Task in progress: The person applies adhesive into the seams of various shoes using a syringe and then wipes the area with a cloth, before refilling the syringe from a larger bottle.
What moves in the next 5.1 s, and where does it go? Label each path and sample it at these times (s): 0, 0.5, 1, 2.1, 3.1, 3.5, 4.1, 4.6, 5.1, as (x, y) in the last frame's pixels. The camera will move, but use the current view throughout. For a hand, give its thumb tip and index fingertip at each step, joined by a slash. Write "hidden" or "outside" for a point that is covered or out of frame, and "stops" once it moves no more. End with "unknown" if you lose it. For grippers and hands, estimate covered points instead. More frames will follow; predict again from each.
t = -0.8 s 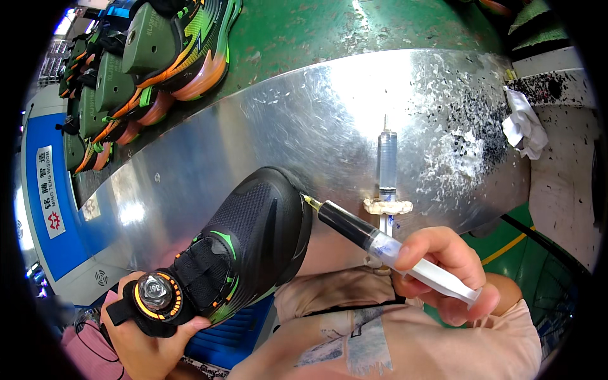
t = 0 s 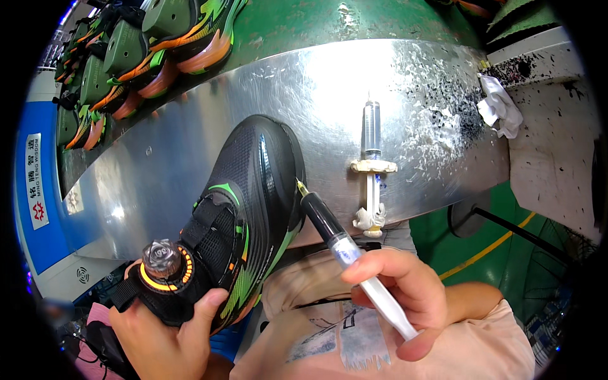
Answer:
black, green and orange sneaker: (233, 223) (238, 238) (232, 234) (214, 259) (187, 246) (192, 246) (218, 261) (206, 254) (201, 245)
syringe with black adhesive: (346, 253) (329, 288) (360, 298) (489, 136) stops
clear syringe with taped grip: (371, 161) (371, 161) (371, 161) (425, 206) (228, 210) (246, 277) (380, 321) (287, 338) (253, 350)
left hand: (212, 305)/(184, 286) (210, 294)/(171, 283) (191, 283)/(155, 258) (216, 316)/(202, 279) (230, 320)/(230, 305) (233, 324)/(234, 311) (241, 320)/(243, 315) (234, 329)/(235, 323) (241, 331)/(241, 316)
right hand: (426, 367)/(355, 252) outside/(332, 298) outside/(355, 314) (412, 272)/(426, 195) unknown

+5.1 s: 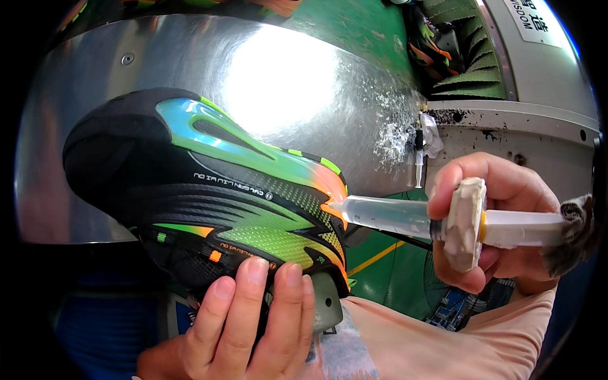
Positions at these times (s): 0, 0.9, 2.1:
black, green and orange sneaker: (214, 195) (306, 181) (518, 28)
clear syringe with taped grip: (447, 223) (427, 218) (453, 161)
left hand: (291, 306)/(296, 280) (319, 264)/(317, 233) unknown
right hand: (481, 224)/(431, 189) (470, 222)/(403, 209) (473, 219)/(437, 146)

